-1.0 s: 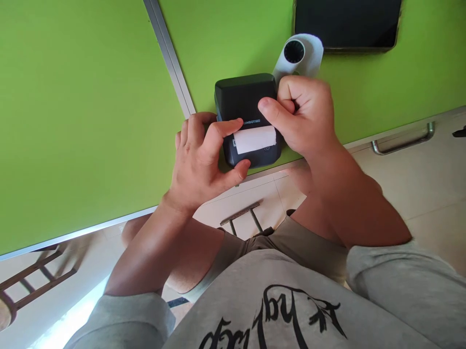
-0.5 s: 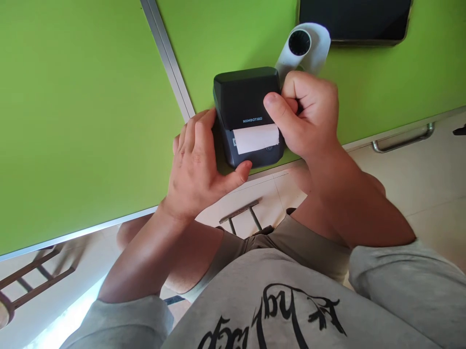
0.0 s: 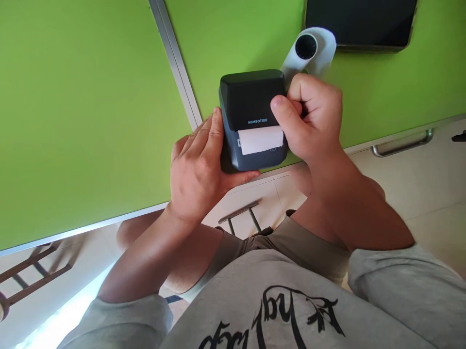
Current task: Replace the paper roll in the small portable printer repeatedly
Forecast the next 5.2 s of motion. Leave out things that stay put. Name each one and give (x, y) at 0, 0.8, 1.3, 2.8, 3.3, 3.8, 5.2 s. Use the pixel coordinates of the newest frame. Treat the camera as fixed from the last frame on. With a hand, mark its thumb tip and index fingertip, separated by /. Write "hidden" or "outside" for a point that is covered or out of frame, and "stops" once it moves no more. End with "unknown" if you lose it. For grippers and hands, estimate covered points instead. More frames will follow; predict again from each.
dark portable printer with hinged lid: (253, 119) (255, 120) (254, 114) (256, 113) (254, 113) (255, 114) (253, 110)
white paper roll with wide core: (306, 52) (306, 52) (306, 52) (306, 52) (306, 52) (306, 52) (305, 70)
white paper roll with narrow core: hidden hidden (259, 111) hidden (401, 39) (361, 51) (375, 38)
right hand: (272, 98)/(303, 122) (271, 133)/(300, 118) (289, 52)/(305, 67) unknown

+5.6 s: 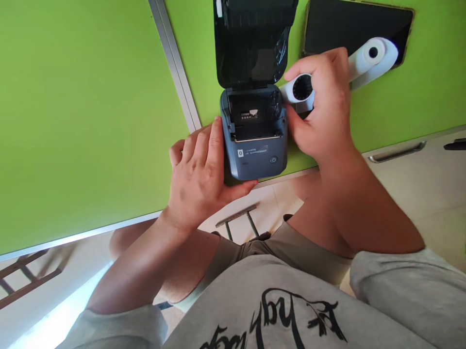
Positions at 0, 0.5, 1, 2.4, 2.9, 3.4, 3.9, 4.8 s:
dark portable printer with hinged lid: (253, 122) (253, 122) (253, 129) (254, 112) (253, 110) (254, 129) stops
white paper roll with wide core: (299, 91) (303, 83) (268, 95) (258, 132) (258, 136) hidden hidden hidden
left hand: (264, 183)/(225, 118) (263, 183)/(224, 117) (263, 183)/(223, 118) (257, 183)/(252, 138) (256, 184)/(254, 146) (257, 182)/(248, 136) (258, 182)/(240, 126) (259, 181)/(228, 122)
right hand: (274, 105)/(284, 82) (307, 106)/(314, 64) (277, 115)/(274, 92) (297, 93)/(285, 111) (290, 98)/(296, 75) (264, 123)/(267, 92) (253, 127)/(250, 89) (307, 60)/(283, 92)

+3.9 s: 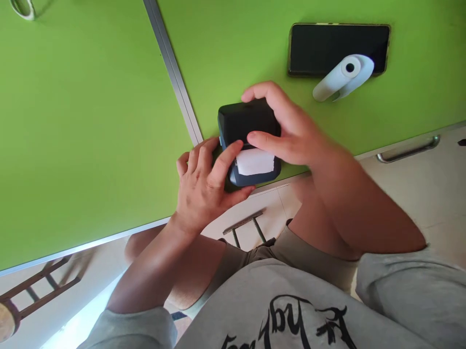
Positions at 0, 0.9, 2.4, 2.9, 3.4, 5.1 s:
dark portable printer with hinged lid: (250, 141) (248, 140) (248, 129) (250, 130) (249, 128) (248, 141)
white paper roll with wide core: hidden hidden (249, 138) (324, 87) (299, 104) hidden
white paper roll with narrow core: (342, 77) (342, 77) (342, 77) (342, 77) (342, 77) (261, 123)
left hand: (256, 186)/(236, 138) (256, 186)/(226, 134) (259, 186)/(220, 135) stops
right hand: (247, 139)/(242, 107) (283, 85)/(271, 107) (258, 129)/(243, 120) (324, 70)/(290, 58) (274, 107)/(293, 116) (252, 133)/(255, 124)

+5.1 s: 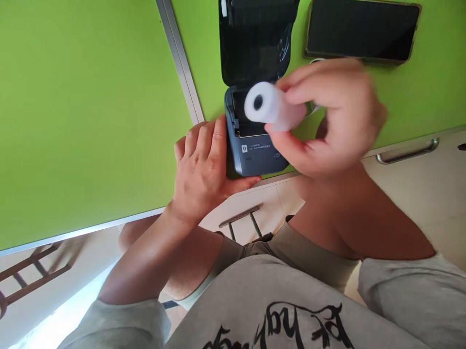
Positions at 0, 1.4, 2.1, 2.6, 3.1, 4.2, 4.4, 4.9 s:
dark portable printer with hinged lid: (255, 128) (258, 130) (254, 105) (256, 109) (257, 111) (258, 125) stops
white paper roll with narrow core: (273, 106) (264, 104) (256, 128) (264, 130) (262, 132) hidden hidden hidden
left hand: (268, 180)/(225, 119) (268, 181)/(225, 119) (267, 179)/(231, 114) (262, 183)/(255, 144) (259, 181)/(253, 148) (257, 175)/(249, 131) stops
right hand: (263, 115)/(267, 106) (273, 107)/(259, 108) (264, 142)/(262, 151) (292, 145)/(275, 131) (245, 116)/(233, 23) (266, 123)/(326, 126) stops

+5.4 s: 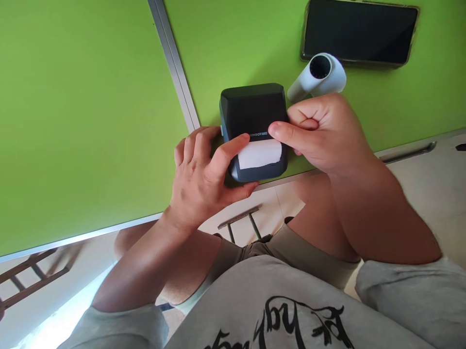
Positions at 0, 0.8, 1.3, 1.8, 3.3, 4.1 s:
dark portable printer with hinged lid: (253, 131) (254, 132) (255, 132) (255, 119) stops
white paper roll with wide core: (317, 76) (317, 76) (317, 76) (317, 76) (317, 76) (309, 85)
white paper roll with narrow core: hidden hidden hidden (257, 131) (371, 71) (381, 70)
left hand: (254, 179)/(244, 136) (261, 189)/(233, 126) (263, 185)/(233, 125) (260, 185)/(223, 118) (261, 184)/(218, 122) (263, 188)/(221, 122)
right hand: (265, 130)/(318, 132) (268, 131)/(307, 143) (264, 134)/(313, 130) (276, 76)/(297, 88) (343, 98)/(392, 36) (290, 104)/(298, 67)

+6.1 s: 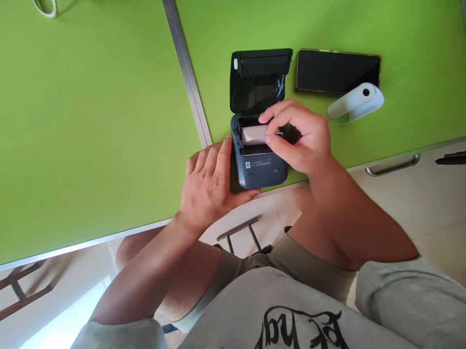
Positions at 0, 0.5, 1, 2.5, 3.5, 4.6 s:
dark portable printer with hinged lid: (258, 143) (259, 129) (261, 134) (260, 147) (260, 147) (261, 136)
white paper roll with wide core: (258, 135) (261, 147) (262, 148) hidden hidden (260, 143)
left hand: (265, 191)/(230, 137) (260, 192)/(255, 160) (260, 192)/(255, 163) (260, 189)/(235, 137) (263, 191)/(236, 139) (264, 191)/(231, 143)
right hand: (267, 137)/(266, 141) (299, 128)/(289, 130) (309, 106)/(301, 80) (281, 117)/(269, 120) (285, 117)/(271, 122) (278, 111)/(288, 100)

